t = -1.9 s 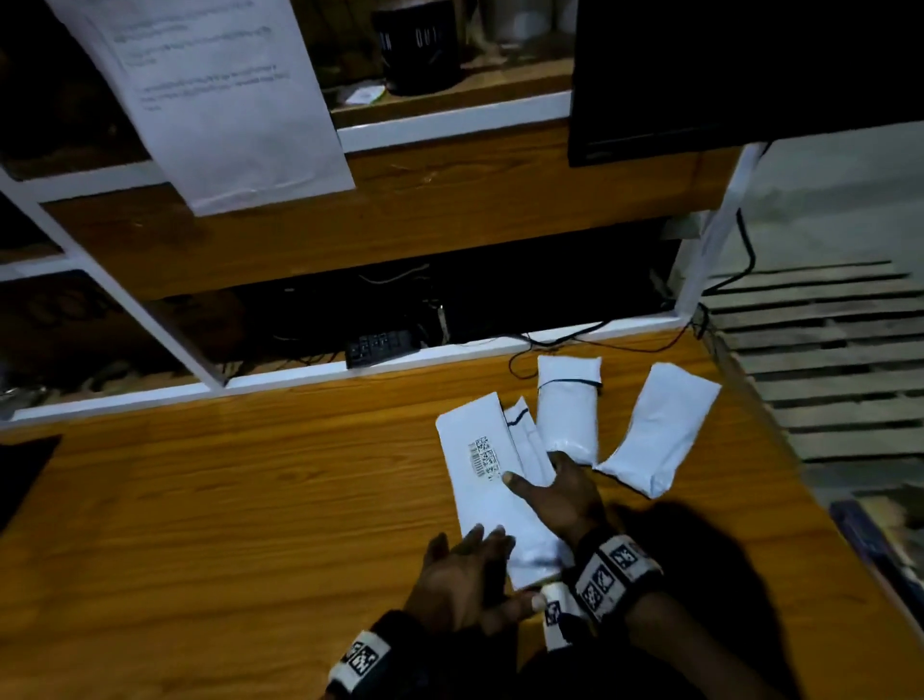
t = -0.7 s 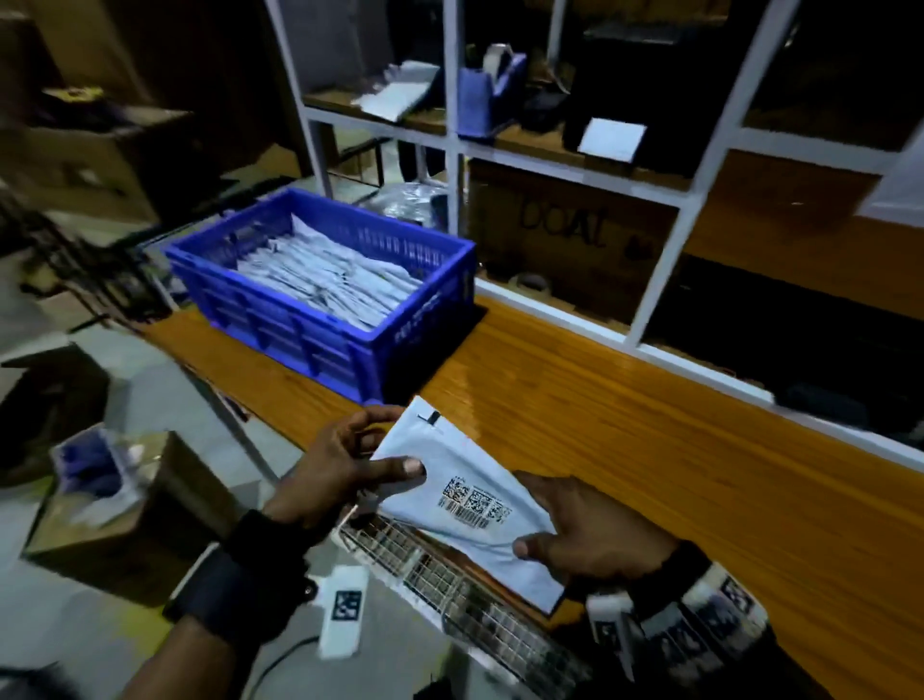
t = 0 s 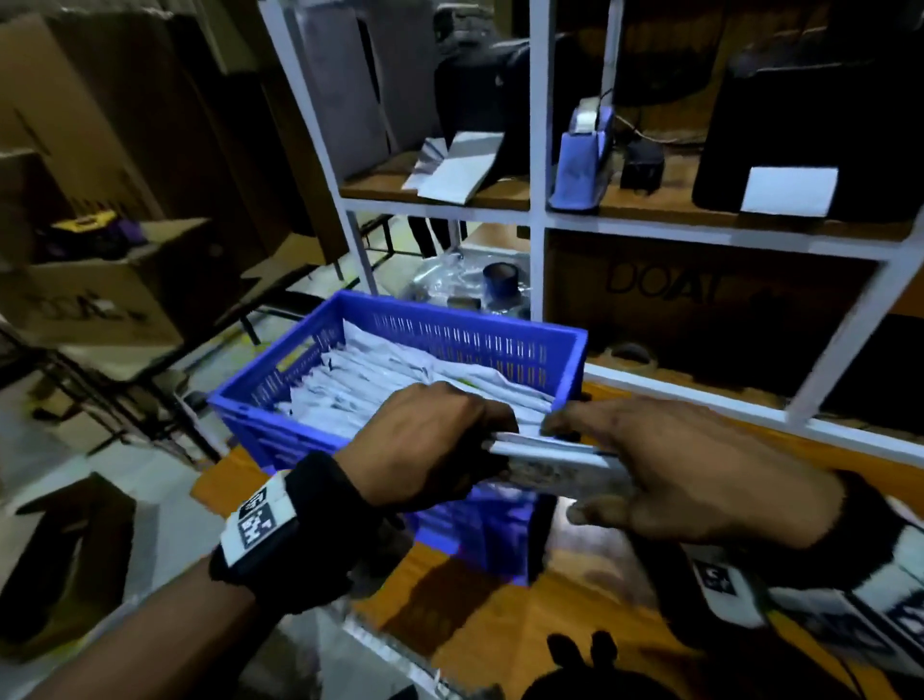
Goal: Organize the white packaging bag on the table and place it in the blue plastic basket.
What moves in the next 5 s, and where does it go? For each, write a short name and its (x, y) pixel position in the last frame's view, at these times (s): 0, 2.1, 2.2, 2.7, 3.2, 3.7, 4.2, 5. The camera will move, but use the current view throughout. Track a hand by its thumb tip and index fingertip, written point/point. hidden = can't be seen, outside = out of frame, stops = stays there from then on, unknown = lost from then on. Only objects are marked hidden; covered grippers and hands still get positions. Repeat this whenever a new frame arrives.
stack of flat white bags with barcode label: (552, 466) (465, 383) (463, 382) (468, 378) (457, 361) hidden hidden hidden
left hand: (501, 464)/(499, 435) (450, 398)/(440, 403) (446, 398)/(439, 405) (446, 400)/(442, 393) (454, 342)/(484, 327) (786, 525)/(805, 491) outside outside
right hand: (573, 515)/(540, 430) (502, 404)/(506, 410) (498, 408)/(505, 414) (506, 400)/(503, 401) (515, 343)/(516, 322) (863, 638)/(863, 588) unknown

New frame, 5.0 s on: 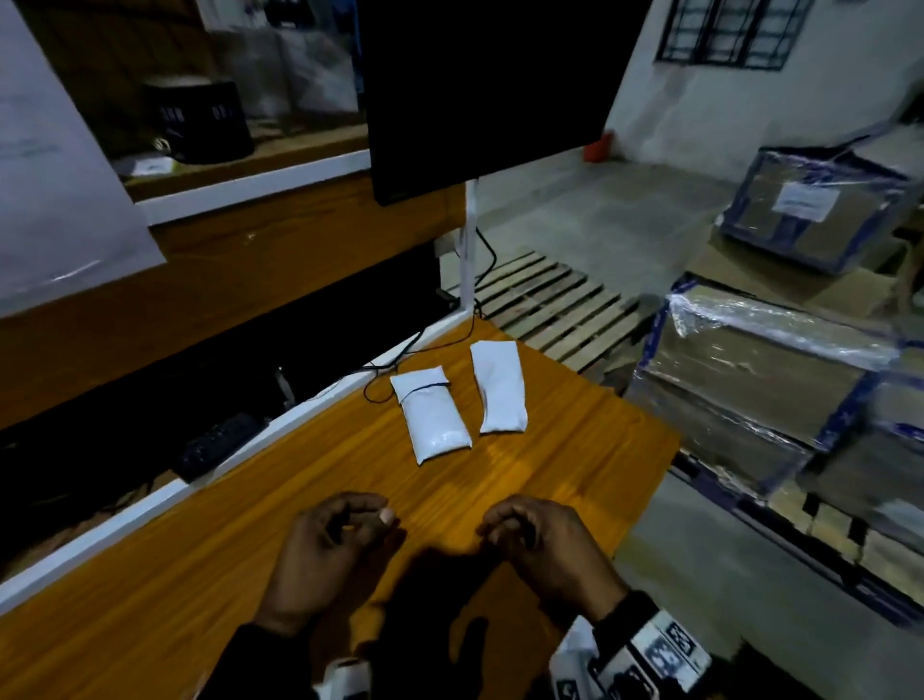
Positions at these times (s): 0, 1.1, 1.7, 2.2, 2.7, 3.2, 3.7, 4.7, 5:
white packaging bag with black band: (430, 414) (449, 396) (395, 535) outside hidden hidden hidden outside outside
crumpled white packaging bag: (500, 385) (501, 375) (433, 499) outside hidden hidden hidden hidden outside
left hand: (391, 520)/(388, 511) (469, 372)/(457, 383) unknown
right hand: (497, 530)/(483, 524) (500, 397)/(501, 355) unknown

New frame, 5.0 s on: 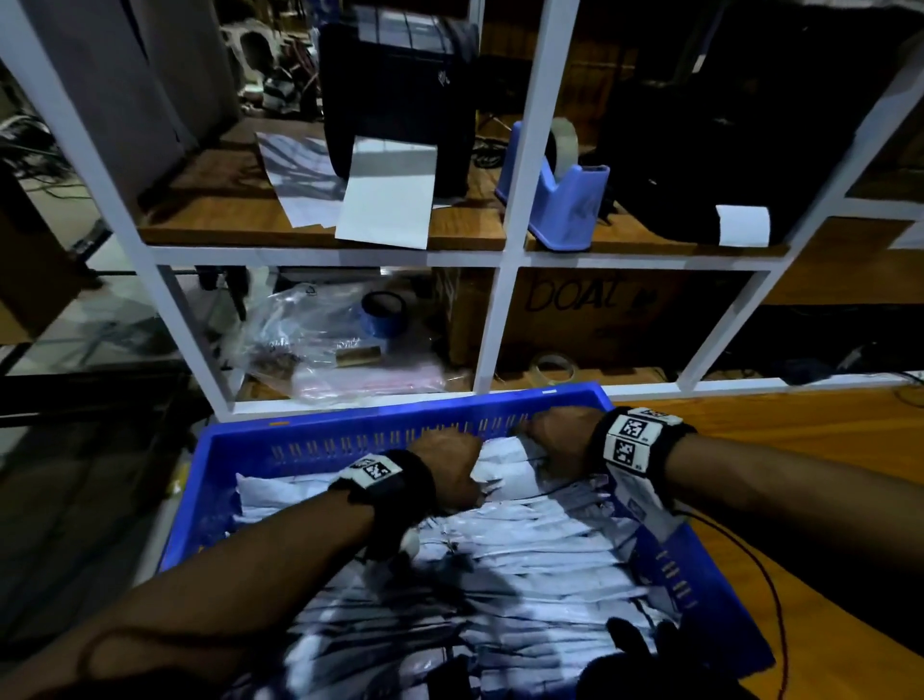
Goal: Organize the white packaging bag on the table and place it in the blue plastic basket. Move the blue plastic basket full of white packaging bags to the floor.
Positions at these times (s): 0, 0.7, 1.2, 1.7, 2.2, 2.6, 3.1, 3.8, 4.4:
blue plastic basket: (448, 556) (448, 556) (448, 556) (448, 556) (464, 584) (480, 588) (468, 673) hidden hidden
left hand: (482, 493)/(469, 458) (501, 487)/(472, 460) (474, 482)/(464, 466) (487, 442)/(449, 404) (514, 641)/outside (492, 670)/outside outside unknown
right hand: (534, 462)/(524, 431) (512, 451)/(527, 451) (527, 455)/(533, 459) (506, 451)/(492, 416) (483, 483)/(459, 416) (483, 477)/(478, 400) (459, 485)/(458, 445) unknown

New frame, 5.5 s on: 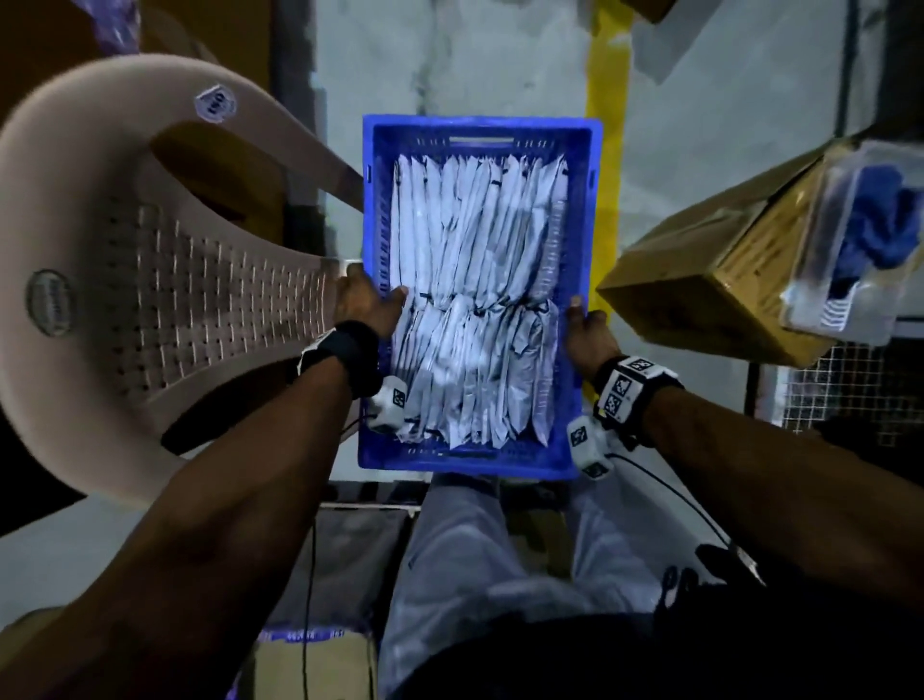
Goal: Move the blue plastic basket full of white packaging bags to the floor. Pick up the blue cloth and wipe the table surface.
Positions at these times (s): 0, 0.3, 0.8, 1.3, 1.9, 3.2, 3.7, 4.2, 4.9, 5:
blue cloth: (875, 224) (875, 224) (875, 224) (879, 217) outside outside outside outside outside outside
left hand: (405, 287)/(367, 281) (418, 291)/(374, 266) (707, 275)/(706, 268) (878, 247)/(857, 258) outside outside outside outside outside outside
right hand: (574, 299)/(580, 329) (588, 303)/(597, 326) (868, 263)/(852, 267) (923, 224)/(872, 252) outside outside outside outside outside outside

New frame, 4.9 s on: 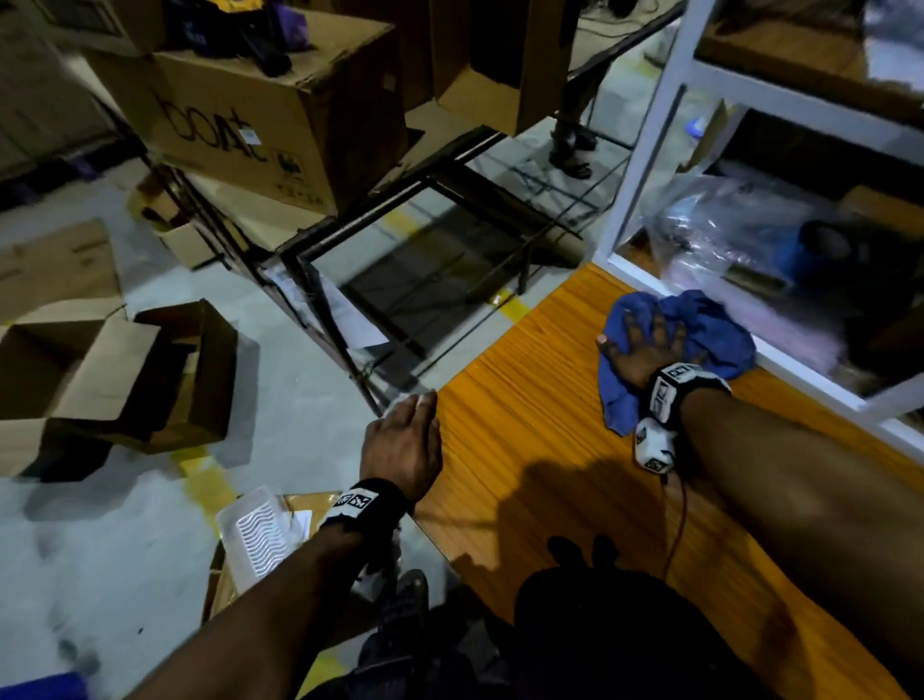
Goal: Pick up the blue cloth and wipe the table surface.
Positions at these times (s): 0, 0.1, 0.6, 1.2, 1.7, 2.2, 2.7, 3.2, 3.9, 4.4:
blue cloth: (668, 349) (704, 372) (817, 452) (545, 357) (790, 488) (512, 373) (722, 559) (546, 453) (698, 685) (419, 443)
left hand: (436, 422)/(429, 398) (451, 423)/(434, 395) (473, 426)/(452, 390) (470, 439)/(451, 405) (470, 450)/(453, 406) (440, 466)/(434, 435) (438, 462)/(437, 418) (421, 447)/(432, 416) (380, 448)/(397, 425) (362, 451)/(374, 444)
right hand: (596, 339)/(624, 317) (632, 357)/(663, 337) (734, 408)/(784, 405) (486, 386)/(496, 345) (701, 441)/(757, 433) (445, 374)/(474, 345) (647, 505)/(712, 499) (480, 430)/(519, 403) (616, 588)/(680, 584) (361, 466)/(379, 423)

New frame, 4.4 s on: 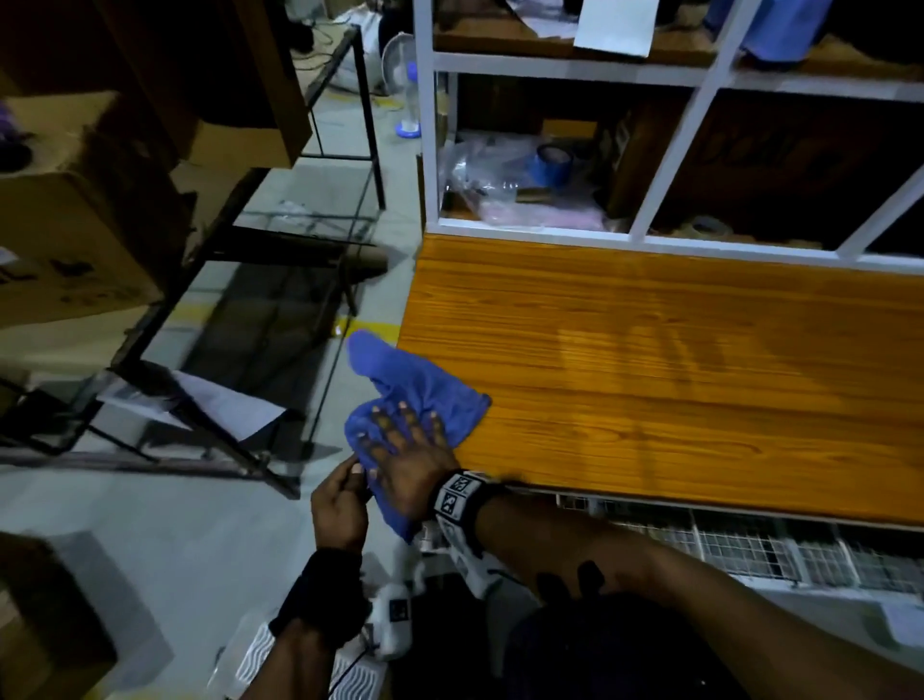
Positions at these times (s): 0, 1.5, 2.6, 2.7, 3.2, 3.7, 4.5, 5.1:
blue cloth: (409, 419) (735, 413) (799, 330) (892, 338) (735, 302) (779, 281) (704, 334) (896, 300)
left hand: (361, 466)/(368, 452) (651, 415)/(616, 395) (659, 367)/(639, 353) (662, 351)/(639, 328) (670, 350)/(653, 334) (664, 309)/(648, 318) (670, 335)/(657, 334) (854, 345)/(806, 331)
right hand: (375, 468)/(363, 430) (700, 441)/(683, 401) (763, 342)/(767, 317) (843, 335)/(845, 322) (697, 314)/(695, 289) (747, 283)/(745, 263) (685, 351)/(671, 326) (885, 299)/(862, 272)

